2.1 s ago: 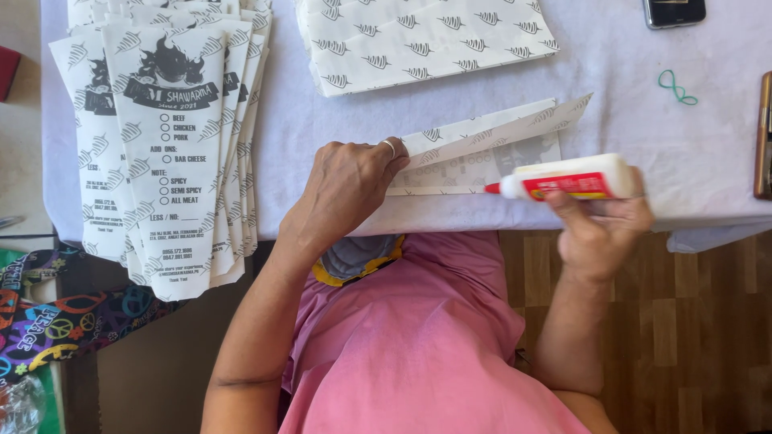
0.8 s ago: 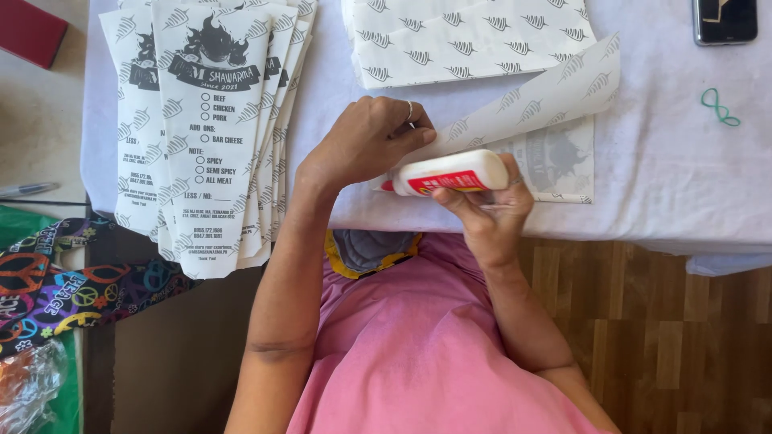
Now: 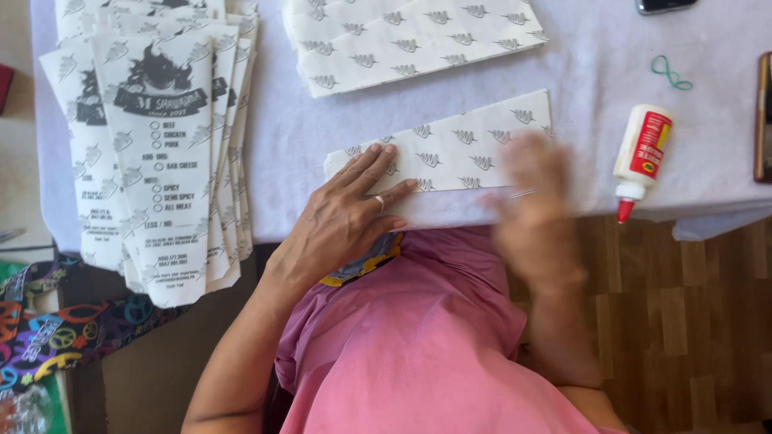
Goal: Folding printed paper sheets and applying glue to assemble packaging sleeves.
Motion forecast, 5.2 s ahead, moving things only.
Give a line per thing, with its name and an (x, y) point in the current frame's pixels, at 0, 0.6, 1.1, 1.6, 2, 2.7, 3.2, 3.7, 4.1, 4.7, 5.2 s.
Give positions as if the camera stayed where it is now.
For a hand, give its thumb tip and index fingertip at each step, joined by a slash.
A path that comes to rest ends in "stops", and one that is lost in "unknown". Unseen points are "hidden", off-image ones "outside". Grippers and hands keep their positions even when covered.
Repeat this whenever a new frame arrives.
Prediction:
white glue bottle with red nozzle: (643, 149) (643, 149) (643, 149) (643, 149) (651, 151) (553, 173) (636, 175) (461, 180) (442, 166) (631, 152) (631, 152)
printed paper shawarma sleeve: (446, 149) (422, 182) (147, 131) (102, 150) stops
printed paper shawarma sleeve: hidden hidden (413, 49) (433, 158) (442, 157) (462, 153) (462, 151) (459, 138) (452, 129) (441, 155) (440, 155)
left hand: (407, 221)/(414, 179) (380, 221)/(390, 209) (119, 196)/(117, 194) (373, 194)/(370, 170) (396, 190)/(399, 177) (393, 163)/(383, 166) (392, 158)/(382, 162) (379, 145)/(376, 155) (385, 155)/(382, 153) (395, 225)/(405, 195) (369, 197)/(376, 197)
right hand: (485, 193)/(505, 151) (538, 194)/(571, 149) (457, 70)/(434, 33) (558, 158)/(574, 127) (625, 160)/(659, 156) (538, 183)/(578, 171) (622, 179)/(674, 163) (448, 196)/(492, 170) (433, 181)/(466, 158) (542, 161)/(553, 133) (506, 209)/(519, 160)

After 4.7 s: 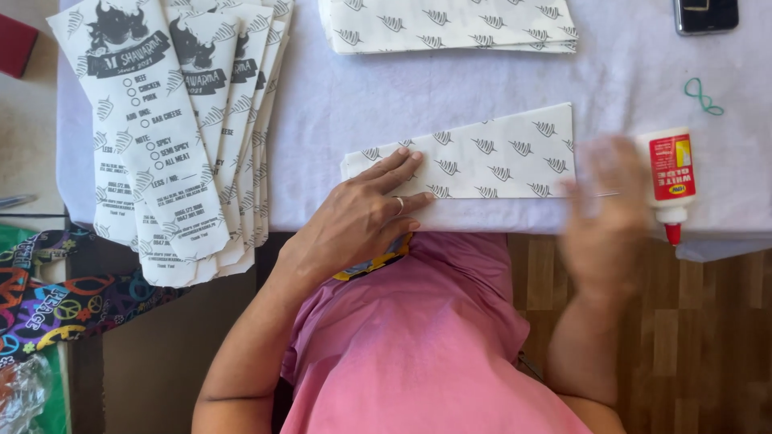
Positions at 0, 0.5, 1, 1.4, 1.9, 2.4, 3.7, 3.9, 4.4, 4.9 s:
white glue bottle with red nozzle: (667, 172) (667, 172) (667, 172) (667, 172) (667, 172) (667, 172) (556, 198) (574, 194) (679, 208) (528, 193)
printed paper shawarma sleeve: (468, 158) (466, 157) (467, 157) (466, 158) (471, 162) (319, 144) (185, 134) stops
printed paper shawarma sleeve: hidden hidden hidden hidden hidden (474, 81) (480, 155) (480, 155) (485, 153) (481, 145)
left hand: (417, 224)/(429, 195) (393, 194)/(399, 195) (394, 196)/(401, 196) (415, 222)/(416, 195) (452, 229)/(450, 192) (256, 172)/(243, 212) (423, 168)/(411, 174) (422, 160)/(406, 165) (422, 155)/(413, 155) (415, 146)/(409, 148)
right hand: (571, 173)/(586, 145) (529, 218)/(547, 170) (540, 190)/(544, 171) (462, 246)/(481, 187) (536, 89)/(550, 54) (516, 99)/(494, 104) (545, 205)/(586, 199) (564, 201)/(608, 198) (664, 208)/(720, 204) (519, 210)/(564, 194)

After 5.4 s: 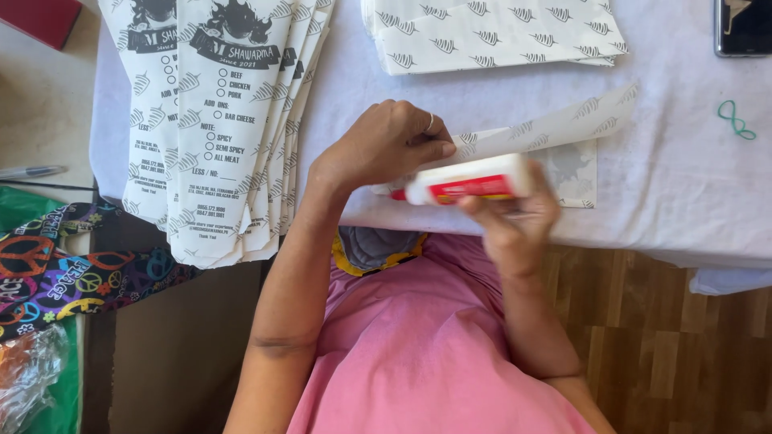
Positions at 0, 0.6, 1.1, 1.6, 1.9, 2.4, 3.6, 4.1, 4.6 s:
white glue bottle with red nozzle: (467, 182) (683, 187) (683, 187) (683, 187) (683, 187) (683, 187) (683, 187) (668, 197) (684, 221)
printed paper shawarma sleeve: (507, 140) (498, 158) (496, 158) (493, 158) (497, 159) (498, 161) (190, 108) (201, 110) (201, 110)
left hand: (448, 149)/(445, 147) (468, 234)/(480, 181) (445, 238)/(471, 174) (472, 265)/(497, 198) (462, 236)/(486, 198) (517, 216)/(498, 138) (204, 128)/(178, 110) (472, 199)/(468, 164) (463, 183)/(462, 174)
right hand: (462, 203)/(503, 171) (693, 182)/(735, 147) (534, 240)/(580, 182) (559, 234)/(586, 186) (466, 256)/(472, 169) (541, 164)/(569, 105) (502, 230)/(507, 191) (671, 202)/(693, 180) (676, 231)/(714, 213)

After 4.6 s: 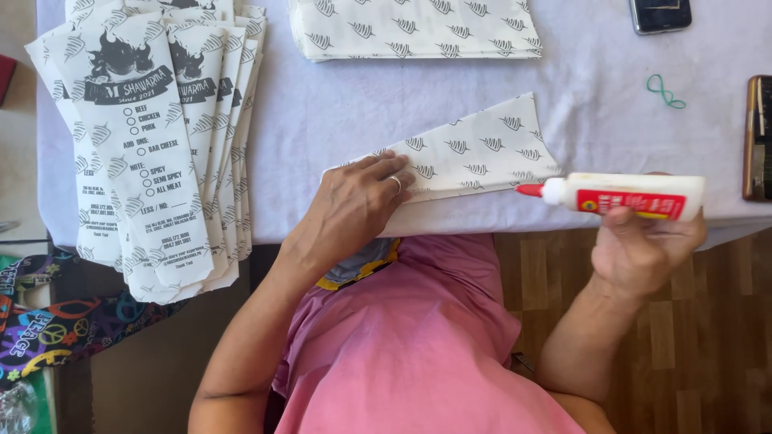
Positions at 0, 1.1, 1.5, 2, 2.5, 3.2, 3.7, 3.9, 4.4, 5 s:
white glue bottle with red nozzle: (626, 195) (622, 179) (478, 189) (472, 177) (620, 155) (620, 155) (620, 155) (620, 155) (620, 155) (619, 184)
printed paper shawarma sleeve: (449, 157) (462, 152) (457, 148) (451, 144) (440, 158) (437, 161) (451, 182) (274, 150) (179, 152) (179, 152)
printed paper shawarma sleeve: hidden hidden hidden hidden hidden hidden (415, 26) (427, 42) (432, 149) (441, 155)
left hand: (412, 187)/(411, 177) (400, 159)/(395, 160) (392, 151)/(389, 156) (402, 175)/(393, 162) (413, 232)/(422, 188) (360, 230)/(338, 209) (393, 238)/(398, 215) (226, 180)/(214, 181) (321, 169)/(318, 148) (402, 178)/(401, 179)
right hand: (619, 205)/(652, 184) (612, 182)/(646, 179) (474, 204)/(510, 182) (490, 180)/(526, 168) (638, 153)/(692, 124) (509, 213)/(541, 161) (459, 78)/(462, 27) (476, 58)/(450, 54) (607, 154)/(622, 137) (606, 192)/(651, 166)

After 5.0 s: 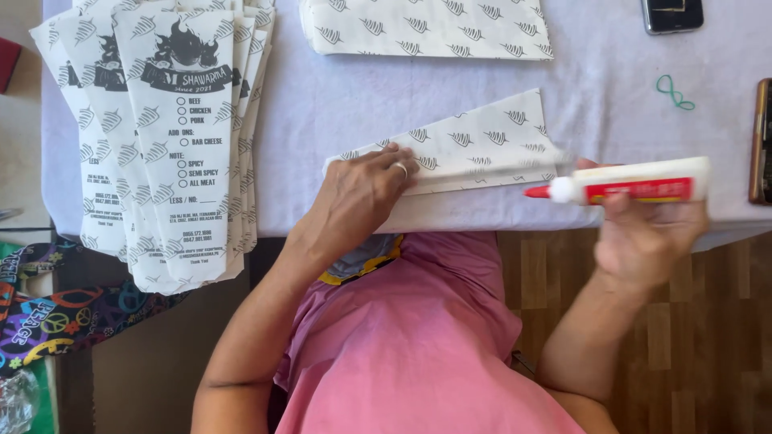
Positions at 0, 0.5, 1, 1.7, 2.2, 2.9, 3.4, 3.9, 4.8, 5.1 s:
white glue bottle with red nozzle: (630, 183) (565, 175) (639, 177) (420, 186) (642, 150) (630, 150) stops
printed paper shawarma sleeve: (449, 151) (463, 148) (466, 147) (459, 129) (444, 150) (444, 150) (444, 150) (443, 150) (445, 155) (437, 157)
left hand: (408, 174)/(407, 175) (404, 161)/(396, 161) (404, 156)/(393, 160) (393, 141)/(391, 148) (406, 197)/(409, 182) (408, 187)/(411, 191) (407, 192)/(411, 191) (435, 183)/(417, 185) (411, 193)/(437, 157) (369, 207)/(380, 184)
right hand: (614, 192)/(660, 167) (548, 181)/(598, 181) (616, 178)/(668, 187) (414, 202)/(452, 182) (655, 145)/(689, 129) (506, 177)/(501, 178) (504, 177)/(502, 178) (462, 175)/(480, 163) (469, 193)/(485, 106) (475, 187)/(489, 104)

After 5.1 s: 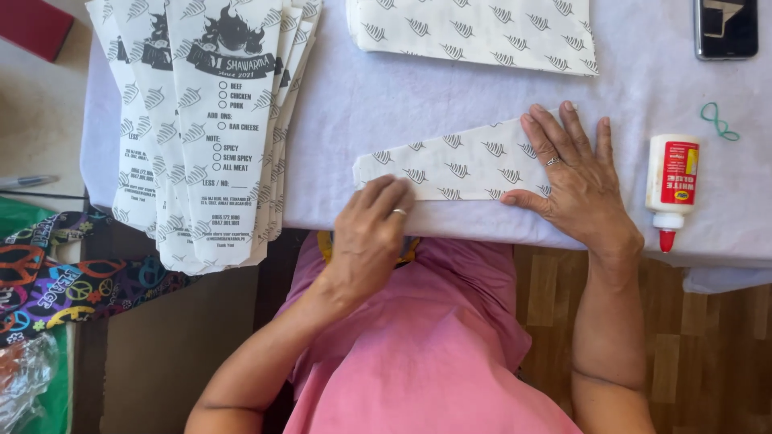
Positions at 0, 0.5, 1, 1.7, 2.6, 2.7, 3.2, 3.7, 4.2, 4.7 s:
white glue bottle with red nozzle: (672, 178) (672, 178) (672, 178) (672, 178) (672, 178) (672, 178) (672, 178) (707, 188) (573, 187) (678, 197)
printed paper shawarma sleeve: (470, 165) (466, 166) (468, 164) (472, 166) (391, 173) (273, 123) (204, 125) stops
printed paper shawarma sleeve: hidden hidden hidden hidden (479, 29) (476, 30) (486, 153) (487, 153) (498, 151) (498, 151)
left hand: (397, 209)/(410, 187) (388, 203)/(400, 191) (411, 218)/(395, 205) (477, 231)/(421, 139) (336, 181)/(340, 148) (224, 140)/(230, 136) (371, 159)/(381, 145) (434, 180)/(443, 171) (437, 151)/(427, 157) (442, 144)/(426, 149)
right hand: (505, 199)/(528, 118) (506, 197)/(528, 119) (507, 197)/(527, 117) (509, 199)/(532, 117) (518, 118)/(517, 106) (504, 112)/(504, 75) (640, 188)/(633, 172) (688, 211)/(718, 190) (547, 206)/(598, 183) (653, 200)/(702, 193)

